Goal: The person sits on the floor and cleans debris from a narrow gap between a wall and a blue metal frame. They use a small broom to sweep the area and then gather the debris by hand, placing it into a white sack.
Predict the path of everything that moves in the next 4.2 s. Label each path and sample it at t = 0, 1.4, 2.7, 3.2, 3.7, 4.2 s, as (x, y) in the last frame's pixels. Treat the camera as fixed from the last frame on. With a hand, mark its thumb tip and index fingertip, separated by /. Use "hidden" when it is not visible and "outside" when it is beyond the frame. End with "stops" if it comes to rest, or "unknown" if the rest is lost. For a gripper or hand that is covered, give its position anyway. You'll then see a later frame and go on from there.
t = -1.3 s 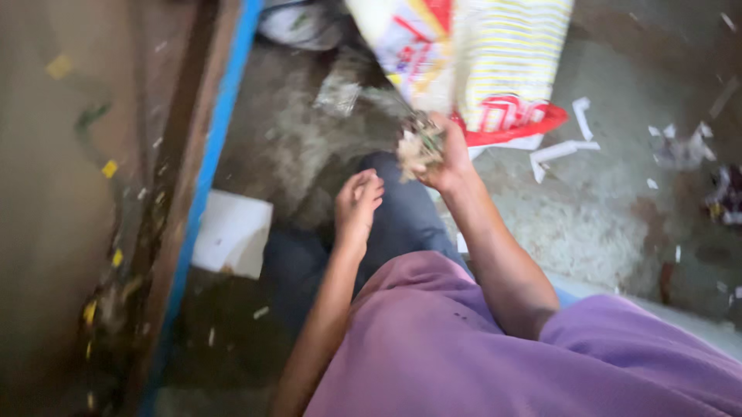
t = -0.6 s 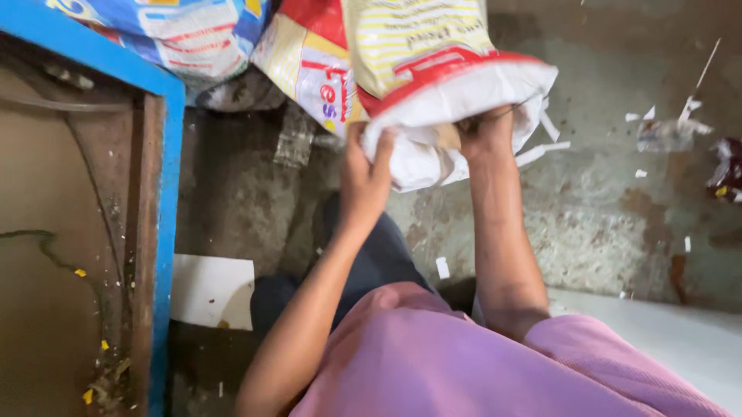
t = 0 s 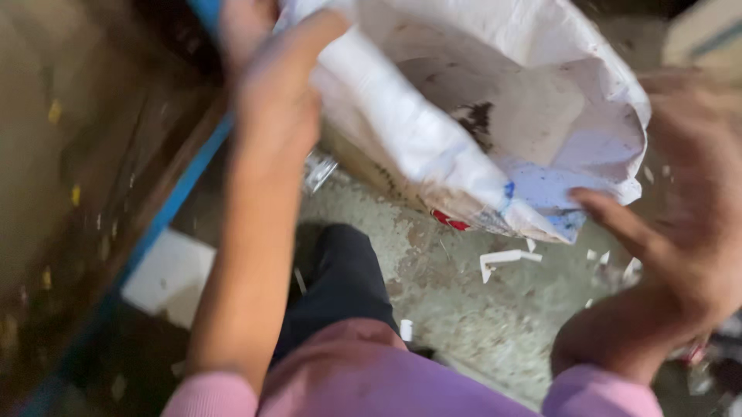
white sack with red and yellow print: (475, 116) (466, 164) (466, 164) (533, 164) (503, 210) (472, 260)
small dark brown lump: hidden outside (472, 266) hidden hidden hidden
left hand: (364, 40)/(346, 18) outside (377, 293)/(374, 282) (360, 285)/(359, 275) (345, 300)/(341, 289) (307, 322)/(301, 310)

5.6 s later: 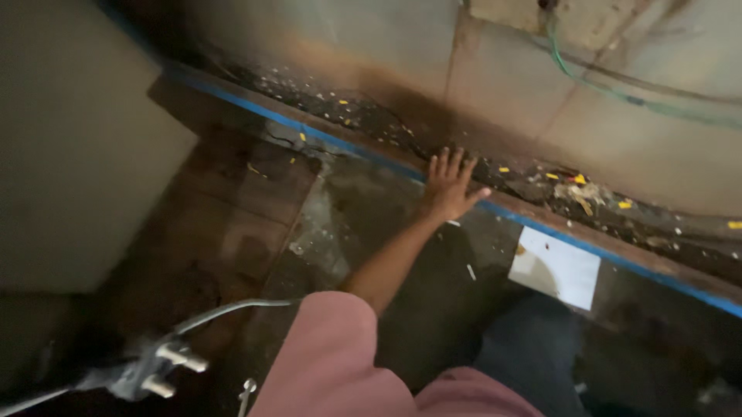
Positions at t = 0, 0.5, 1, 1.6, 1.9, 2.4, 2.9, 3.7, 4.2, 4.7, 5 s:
dark wire with yellow and red tape: (577, 178) (577, 178) (577, 178) (577, 178) (577, 178) (577, 178) (581, 171) (596, 176) (621, 196) (597, 195) (597, 179)
left hand: (487, 192)/(471, 157) (476, 183)/(459, 153) (454, 160)/(435, 130) (452, 163)/(436, 128) (454, 160)/(437, 126) (476, 181)/(460, 148) (497, 174)/(480, 165) (510, 155)/(496, 156) (530, 210)/(508, 208) (506, 218)/(500, 207) (491, 199)/(491, 187)

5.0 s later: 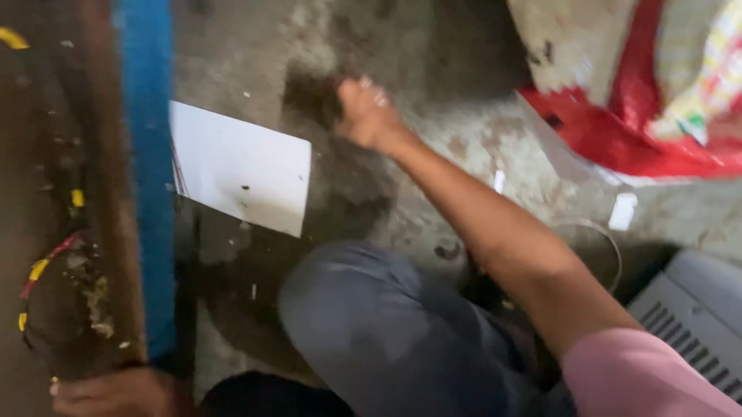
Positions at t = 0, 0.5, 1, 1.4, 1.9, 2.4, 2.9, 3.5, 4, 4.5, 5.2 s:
dark wire with yellow and red tape: (38, 269) outside outside outside outside outside outside hidden outside outside outside
small straw hand broom: hidden hidden (320, 96) (422, 216) (345, 388) outside outside outside outside outside outside
left hand: (86, 385)/(59, 394) outside outside outside outside outside outside outside outside outside outside
right hand: (326, 113)/(324, 78) (210, 69)/(194, 37) (215, 121)/(174, 101) (426, 237)/(395, 196) (400, 402)/(343, 375) outside outside outside outside outside outside

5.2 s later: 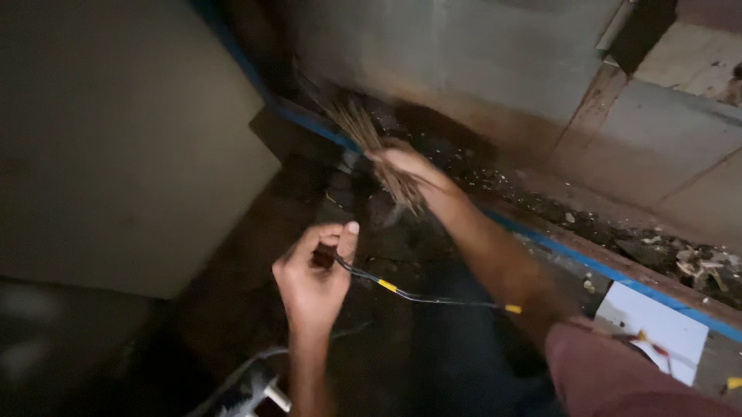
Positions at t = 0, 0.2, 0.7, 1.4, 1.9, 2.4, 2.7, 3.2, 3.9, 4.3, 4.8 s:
dark wire with yellow and red tape: (512, 308) (517, 291) (521, 323) (531, 218) (503, 185) (507, 195) (541, 193) (400, 207) (622, 257) (710, 317) outside
small straw hand broom: (371, 148) (370, 123) (381, 146) (362, 72) (417, 106) (402, 110) (509, 111) (341, 80) (525, 112) (441, 143) (468, 146)
left hand: (350, 225)/(339, 227) (349, 230)/(337, 231) (359, 227)/(347, 228) (376, 231)/(364, 228) (406, 193)/(392, 188) (418, 193)/(403, 190) (482, 206)/(473, 192) (396, 222)/(381, 220) (585, 280)/(589, 259) (619, 317)/(605, 294) outside
right hand: (374, 153)/(368, 151) (371, 117)/(367, 122) (388, 145)/(376, 148) (398, 115)/(371, 77) (420, 83)/(401, 63) (454, 74)/(445, 60) (524, 51)/(519, 39) (373, 111)/(371, 104) (508, 165)/(506, 162) (564, 122)/(557, 112) unknown

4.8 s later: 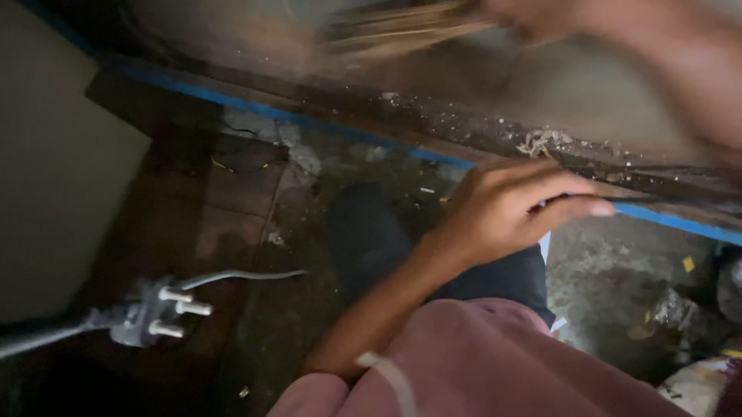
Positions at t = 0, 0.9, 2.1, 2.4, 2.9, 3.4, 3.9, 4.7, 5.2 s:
dark wire with yellow and red tape: (661, 202) outside outside (541, 232) (522, 193) (504, 155) (485, 117) (541, 123) (577, 126)
small straw hand broom: (362, 90) (417, 85) (584, 105) (331, 40) (260, 72) (237, 90) (245, 36) (339, 67) (369, 92)
left hand: (595, 214)/(586, 197) (671, 176)/(671, 163) (452, 77)/(444, 66) (439, 49)/(439, 36) (387, 79)/(391, 71) (354, 95)/(356, 86) (356, 93)/(354, 86) (406, 90)/(409, 76) (491, 93)/(494, 86)

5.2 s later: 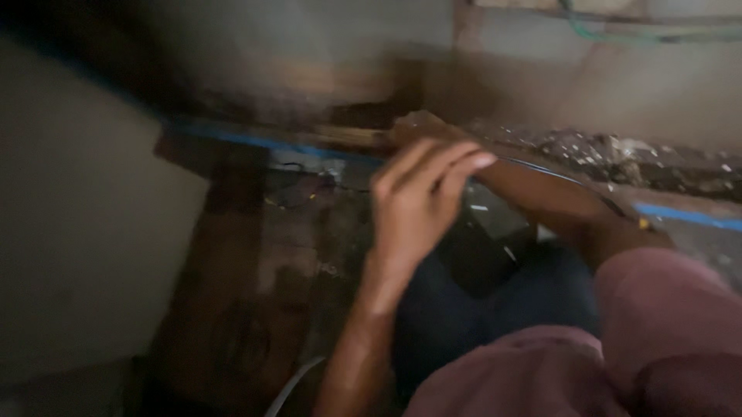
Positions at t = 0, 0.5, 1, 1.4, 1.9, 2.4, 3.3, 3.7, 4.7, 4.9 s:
dark wire with yellow and red tape: (580, 185) outside (725, 144) outside outside outside outside outside outside outside
small straw hand broom: (354, 137) (415, 137) (480, 138) (656, 168) (670, 161) (605, 147) (533, 137) outside outside outside
left hand: (473, 156)/(475, 147) (651, 154)/(644, 140) (579, 29)/(583, 20) (646, 77)/(637, 65) (583, 98)/(568, 92) (690, 72)/(669, 64) (617, 48)/(596, 40) (690, 68)/(668, 61) outside outside
right hand: (393, 151)/(389, 144) outside (550, 158)/(547, 151) (733, 234)/(702, 196) outside/(710, 172) (684, 194)/(667, 173) (602, 154)/(565, 137) outside outside outside

